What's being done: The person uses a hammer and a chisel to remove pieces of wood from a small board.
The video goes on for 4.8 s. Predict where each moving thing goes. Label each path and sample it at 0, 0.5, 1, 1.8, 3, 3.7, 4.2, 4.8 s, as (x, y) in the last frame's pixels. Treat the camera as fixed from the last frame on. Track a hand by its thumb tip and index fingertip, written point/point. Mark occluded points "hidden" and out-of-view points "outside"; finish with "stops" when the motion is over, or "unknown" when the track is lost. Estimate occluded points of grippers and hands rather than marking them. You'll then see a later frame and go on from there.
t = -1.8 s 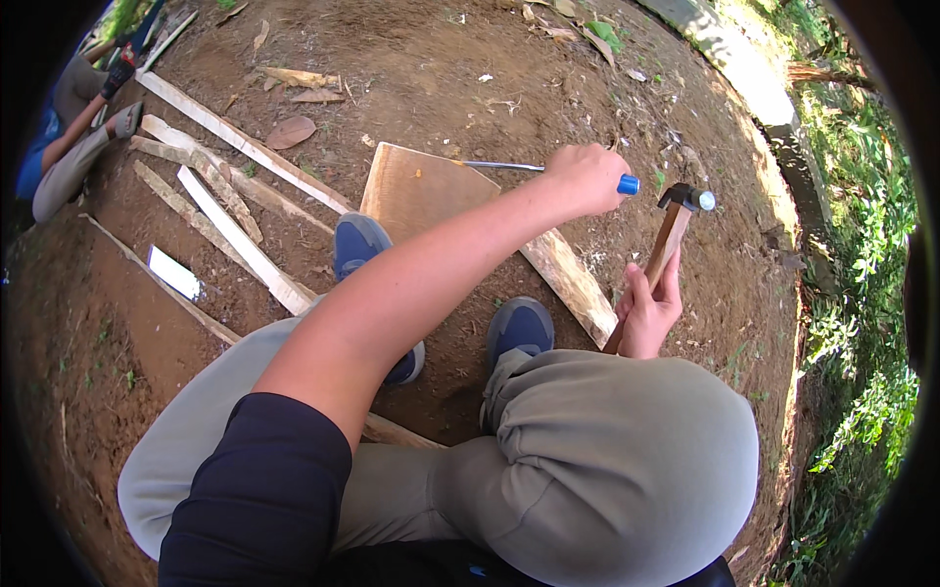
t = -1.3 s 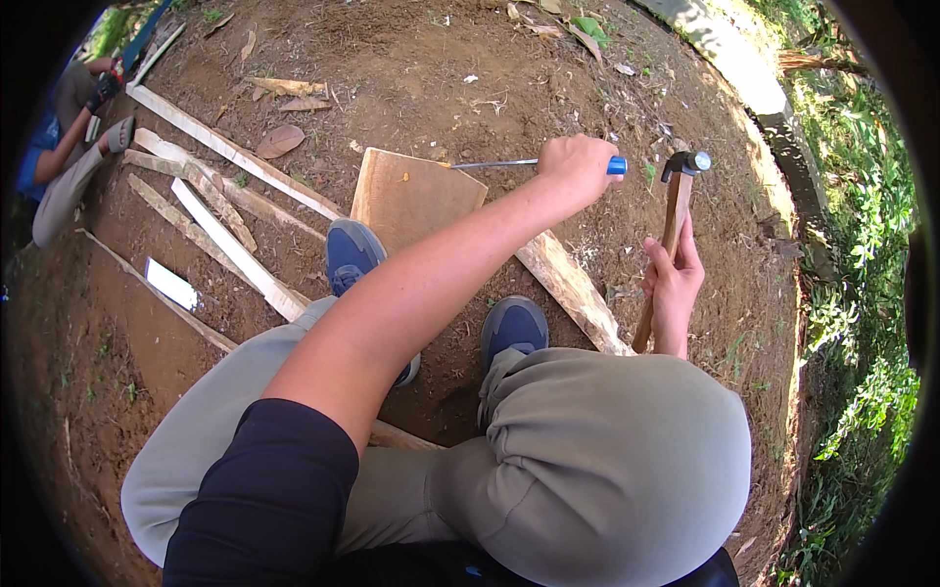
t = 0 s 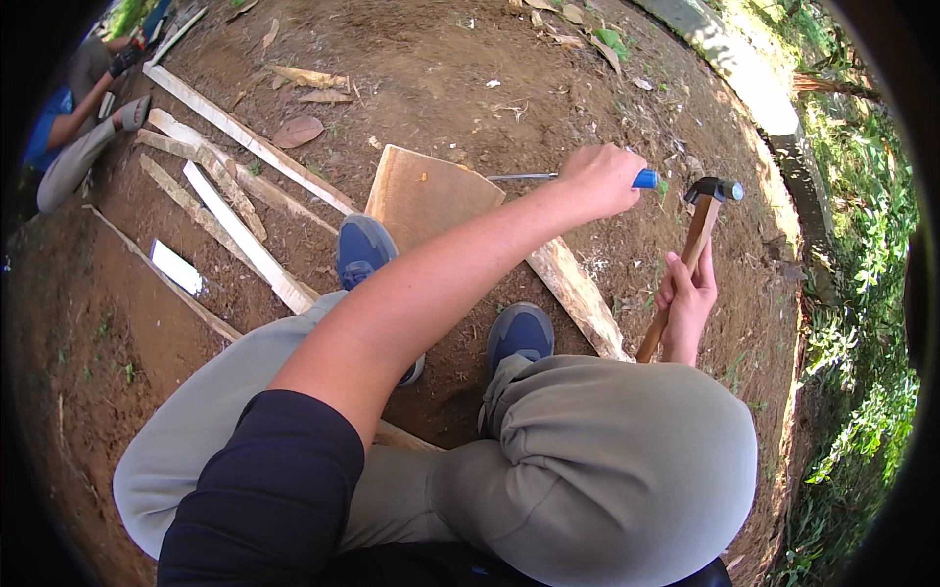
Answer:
claw hammer with wooden handle: (693, 249) (688, 249) (683, 246) (635, 269) (655, 291) (641, 272) (618, 265) (642, 270)
blue-handled chisel: (567, 176) (566, 175) (551, 178) (542, 179) (540, 183) (538, 174) (534, 173) (530, 164)
left hand: (635, 194)/(628, 185) (626, 200)/(622, 193) (618, 203)/(606, 197) (609, 206)/(601, 202) (593, 218)/(594, 211) (595, 205)/(593, 198) (595, 200)/(593, 193) (588, 188)/(590, 184)
right hand: (671, 256)/(701, 230) (665, 257)/(694, 229) (662, 255)/(691, 226) (621, 274)/(657, 247) (627, 288)/(667, 279) (612, 288)/(651, 256) (602, 280)/(637, 247) (611, 276)/(651, 251)

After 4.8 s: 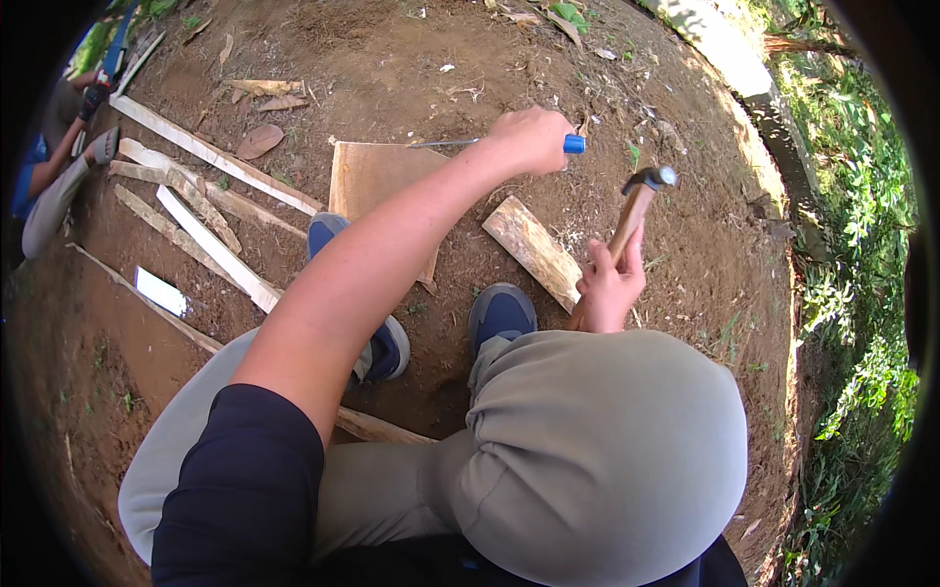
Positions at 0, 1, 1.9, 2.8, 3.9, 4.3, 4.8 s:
claw hammer with wooden handle: (621, 238) (606, 221) (629, 238) (594, 219) (617, 231) (584, 215) (581, 218)
left hand: (557, 160)/(558, 156) (549, 165)/(554, 161) (551, 159)/(555, 157) (545, 154)/(552, 154) (540, 153)/(547, 153) (539, 161)/(543, 158) (538, 163)/(535, 156)
right hand: (588, 247)/(629, 218) (586, 237)/(628, 201) (590, 246)/(639, 221) (569, 247)/(608, 207) (578, 238)/(623, 207) (565, 243)/(607, 203) (563, 246)/(607, 205)

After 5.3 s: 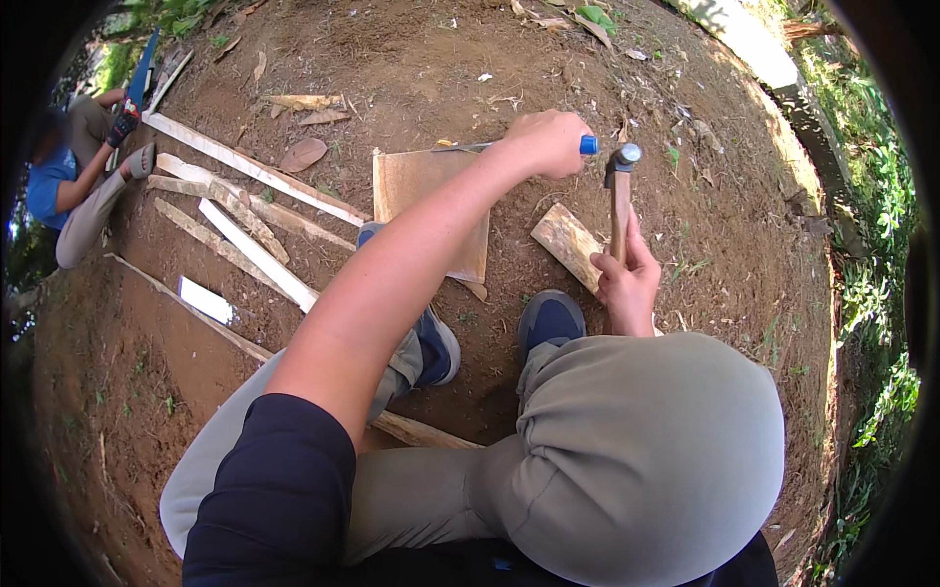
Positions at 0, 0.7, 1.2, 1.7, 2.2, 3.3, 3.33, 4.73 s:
claw hammer with wooden handle: (618, 223) (611, 220) (611, 214) (605, 217) (606, 213) (632, 226) (621, 216) (621, 201)
blue-handled chisel: (513, 145) (514, 144) (509, 145) (504, 143) (502, 144) (492, 140) (493, 141) (472, 84)
left hand: (576, 163)/(573, 159) (570, 160)/(573, 157) (569, 161)/(570, 158) (561, 157)/(563, 155) (562, 159)/(563, 156) (554, 161)/(546, 155) (552, 161)/(545, 155) (482, 98)/(464, 95)
right hand: (597, 257)/(632, 208) (605, 248)/(645, 207) (607, 245)/(641, 198) (596, 247)/(628, 199) (594, 247)/(622, 200) (595, 246)/(634, 205) (591, 248)/(625, 202) (611, 212)/(629, 176)

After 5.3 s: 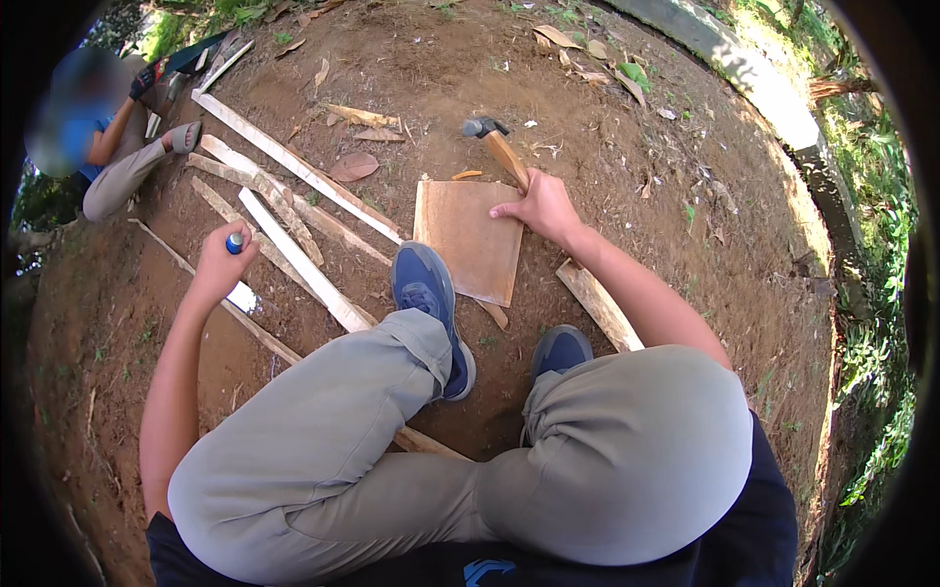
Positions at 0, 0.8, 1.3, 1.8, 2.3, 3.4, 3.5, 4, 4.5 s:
claw hammer with wooden handle: (517, 167) (542, 167) (507, 170) (537, 163) (544, 143) (543, 179) (535, 181) (501, 246) (508, 228)
blue-handled chisel: (233, 247) (336, 217) (396, 196) (384, 199) (365, 195) (329, 199) (326, 201) (386, 270) (358, 259)
small wooden board with angled corner: (468, 238) (441, 217) (447, 224) (444, 216) (451, 201) (424, 186) (415, 183) (418, 230) (433, 220)
left hand: (254, 245)/(240, 251) (375, 216)/(378, 180) (432, 223)/(414, 209) (408, 219)/(424, 198) (390, 202)/(388, 180) (375, 204)/(365, 192) (372, 209)/(366, 194) (399, 277)/(400, 261) (390, 260)/(380, 250)
right hand: (497, 211)/(526, 194) (494, 214)/(525, 199) (497, 221)/(504, 190) (493, 207)/(525, 179) (495, 180)/(530, 157) (509, 157)/(517, 160) (504, 151)/(507, 159) (457, 240)/(476, 246) (469, 250)/(493, 229)

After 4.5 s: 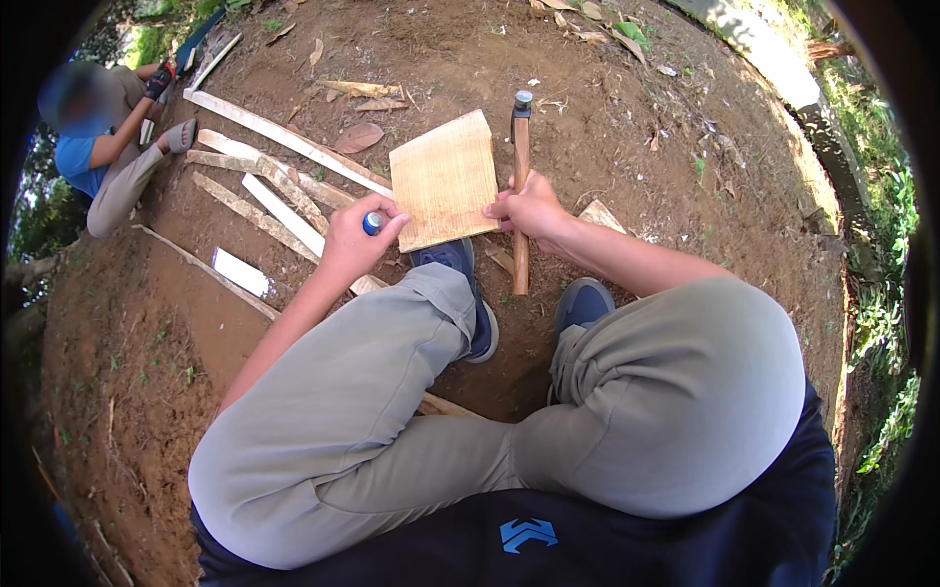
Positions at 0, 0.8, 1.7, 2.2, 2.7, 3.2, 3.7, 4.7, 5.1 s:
claw hammer with wooden handle: (521, 183) (586, 85) (536, 112) (565, 140) (571, 135) (618, 80) (645, 79) (589, 21) (570, 12)
blue-handled chisel: (372, 225) (316, 189) (309, 179) (316, 190) (287, 179) (313, 37) (500, 92) (508, 105) (501, 108)
small wooden board with angled corner: (445, 181) (494, 122) (485, 201) (483, 202) (487, 200) (498, 195) stops
left hand: (405, 222)/(394, 214) (350, 174)/(340, 180) (345, 165)/(331, 171) (348, 171)/(335, 171) (307, 135)/(295, 132) outside (503, 16)/(497, 31) (521, 40)/(512, 62) (517, 46)/(509, 64)
right hand: (484, 207)/(506, 186) (554, 104)/(569, 85) (522, 136)/(536, 126) (533, 162)/(555, 148) (542, 142)/(560, 138) (591, 72)/(605, 83) (610, 68)/(621, 72) (598, 41)/(603, 34) (600, 23)/(615, 17)

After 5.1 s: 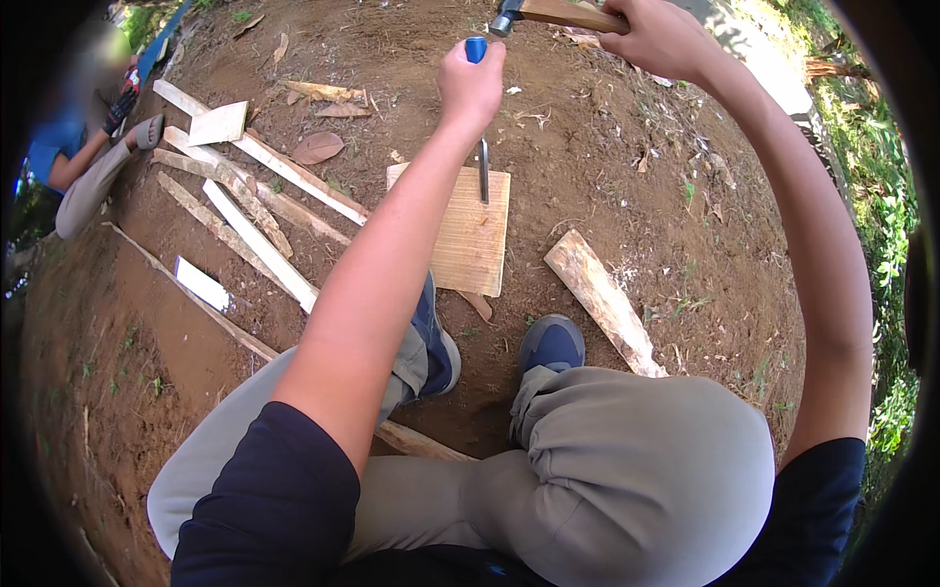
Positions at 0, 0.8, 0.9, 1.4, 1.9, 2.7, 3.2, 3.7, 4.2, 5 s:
claw hammer with wooden handle: (573, 16) (496, 18) (487, 19) hidden hidden (539, 18) (552, 18) (567, 20) (579, 22) (568, 26)
blue-handled chisel: (480, 120) (497, 122) (493, 120) (494, 124) (496, 125) (496, 125) (502, 126) stops
left hand: (506, 50)/(494, 70) (516, 52)/(506, 69) (513, 53)/(502, 71) (513, 51)/(507, 64) (518, 52)/(514, 68) (525, 59)/(516, 77) (528, 55)/(524, 72) (529, 63)/(518, 73) (534, 67)/(521, 75) (536, 67)/(520, 73)
right hand: (607, 33)/(625, 27) outside outside outside outside (607, 17)/(603, 12) (611, 24)/(594, 16) (600, 51)/(598, 43) (615, 55)/(604, 42) (601, 60)/(584, 46)

